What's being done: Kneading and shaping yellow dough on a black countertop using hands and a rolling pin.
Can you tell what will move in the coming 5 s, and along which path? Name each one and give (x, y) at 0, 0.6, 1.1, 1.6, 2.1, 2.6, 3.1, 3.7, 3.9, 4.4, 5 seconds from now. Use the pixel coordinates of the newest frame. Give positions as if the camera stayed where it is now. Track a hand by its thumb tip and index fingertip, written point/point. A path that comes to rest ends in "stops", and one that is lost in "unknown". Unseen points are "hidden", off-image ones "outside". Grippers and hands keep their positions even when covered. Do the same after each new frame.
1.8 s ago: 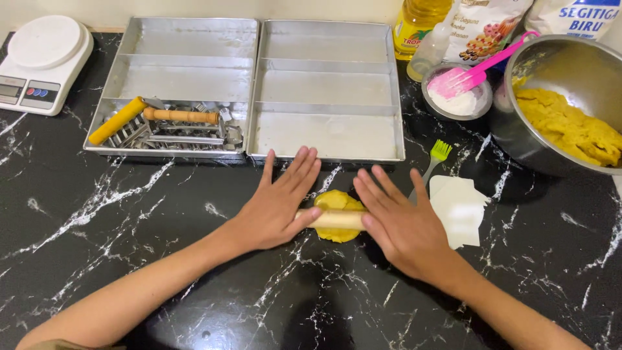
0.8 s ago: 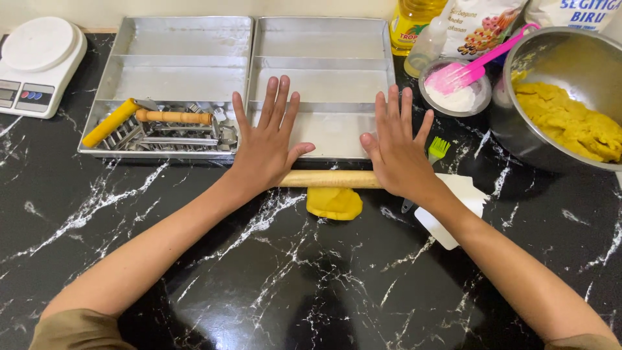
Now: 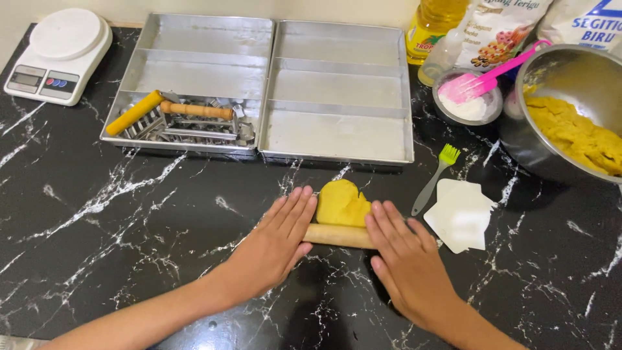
wooden rolling pin: (339, 235) (343, 221) (338, 187) (335, 212) (335, 223) (331, 183) (336, 223) (334, 207) (337, 183) (333, 196) (332, 227)
flattened piece of yellow dough: (343, 208) (343, 210) (339, 199) (337, 203) (335, 208) (333, 201) (339, 207) (335, 206) (337, 198) (335, 196) (333, 209)
left hand: (311, 246)/(311, 199) (315, 212)/(313, 166) (311, 161)/(310, 116) (308, 207)/(312, 166) (307, 224)/(306, 178) (306, 155)/(306, 110) (309, 230)/(312, 188) (310, 191)/(301, 147) (310, 154)/(308, 110) (306, 188)/(308, 147) (309, 242)/(298, 191)
right hand: (376, 258)/(371, 214) (369, 233)/(375, 182) (366, 162)/(373, 121) (367, 215)/(361, 177) (358, 240)/(358, 192) (352, 162)/(362, 117) (366, 241)/(358, 200) (361, 208)/(363, 164) (362, 163)/(367, 120) (361, 191)/(357, 152) (360, 251)/(358, 200)

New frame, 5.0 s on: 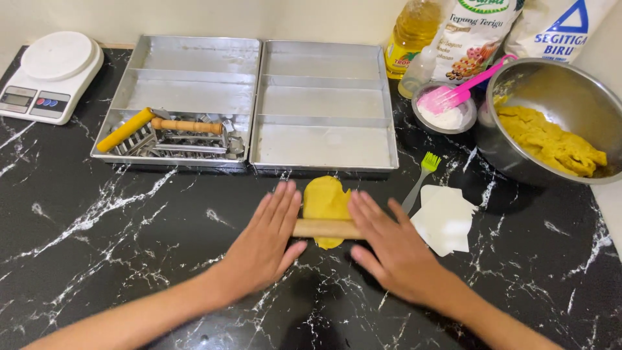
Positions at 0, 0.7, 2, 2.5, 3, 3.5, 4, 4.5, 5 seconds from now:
wooden rolling pin: (327, 228) (328, 195) (409, 128) (403, 127) stops
smooth white plastic dough scraper: (441, 221) (441, 221) (441, 221) (441, 221) (441, 221) (441, 221) (446, 210) (446, 200) (444, 200)
left hand: (305, 244)/(294, 194) (310, 185)/(309, 144) (328, 231)/(336, 189) (327, 231)/(335, 188) (327, 230)/(336, 190) (337, 226)/(337, 193) (405, 254)/(423, 226) (403, 240)/(415, 214) (408, 248)/(417, 217)
right hand: (354, 251)/(352, 202) (350, 194)/(350, 150) (415, 144)/(406, 148) (408, 158)/(412, 131) (404, 165)/(411, 135) (430, 207)/(444, 174) (461, 225)/(446, 182) (454, 244)/(439, 182) (452, 233)/(446, 184)

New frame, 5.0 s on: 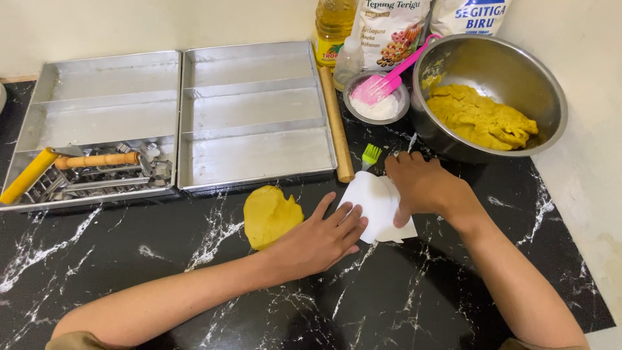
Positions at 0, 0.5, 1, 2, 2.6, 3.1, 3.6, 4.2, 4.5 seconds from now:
smooth white plastic dough scraper: (369, 206) (367, 207) (381, 202) (403, 191) (381, 196) (315, 218) (306, 218) (301, 216) (297, 218)
serrated white plastic scraper: (400, 227) (400, 227) (400, 227) (377, 218) (386, 190) stops
left hand: (358, 251)/(364, 218) (360, 254)/(364, 217) (361, 256)/(366, 216) (359, 253)/(358, 232) (321, 244)/(329, 222) (278, 250)/(287, 210) (280, 246)/(292, 214) (275, 254)/(295, 209) (274, 258)/(296, 214)
right hand: (404, 226)/(393, 176) (399, 236)/(384, 177) (401, 210)/(391, 170) (402, 160)/(412, 165) (377, 162)/(391, 168) (328, 187)/(335, 177) (313, 213)/(320, 208) (307, 209)/(311, 205) (307, 208)/(311, 205)

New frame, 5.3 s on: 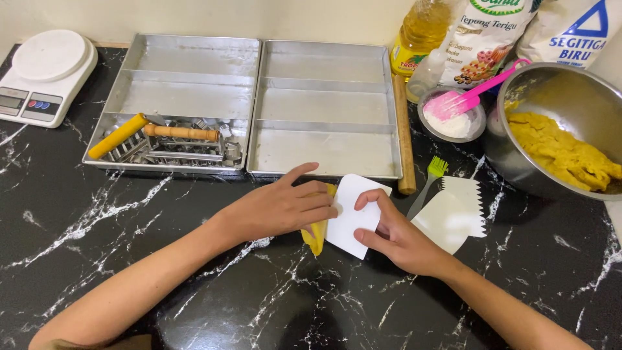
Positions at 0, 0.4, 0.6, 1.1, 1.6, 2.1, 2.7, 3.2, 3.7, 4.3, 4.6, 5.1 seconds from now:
flattened piece of yellow dough: (317, 219) (321, 232) (338, 233) (345, 232) (342, 236) (344, 223) (354, 220) (354, 220) (355, 218) (353, 218) (352, 219) (346, 224)
smooth white plastic dough scraper: (356, 215) (390, 225) (427, 234) (433, 231) stops
left hand: (314, 230)/(336, 211) (321, 239)/(322, 212) (336, 238)/(333, 215) (348, 234)/(344, 214) (345, 235)/(344, 211) (327, 211)/(324, 210) (334, 210)/(333, 196) (336, 214)/(331, 205) (331, 199)/(335, 200) (333, 196)/(341, 196) (338, 209)/(335, 212) (334, 211)/(330, 218)
right hand: (356, 234)/(359, 212) (403, 246)/(385, 171) (433, 253)/(404, 176) (390, 220)/(385, 183) (356, 234)/(353, 217) (364, 218)/(357, 213) (365, 217)/(361, 205) (366, 214)/(360, 201) (368, 212)/(363, 198) (368, 211)/(362, 199) (367, 214)/(359, 202) (360, 218)/(352, 208)

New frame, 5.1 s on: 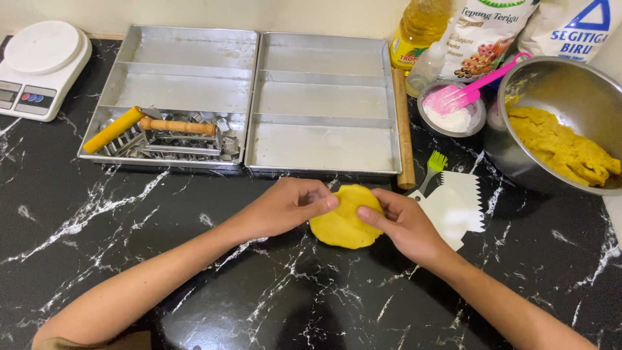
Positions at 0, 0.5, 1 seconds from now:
flattened piece of yellow dough: (347, 217) (337, 228) (342, 223)
left hand: (336, 204)/(331, 212) (332, 216)/(320, 212) (349, 254)/(363, 207)
right hand: (362, 211)/(353, 202) (353, 219)/(349, 208) (388, 195)/(382, 179)

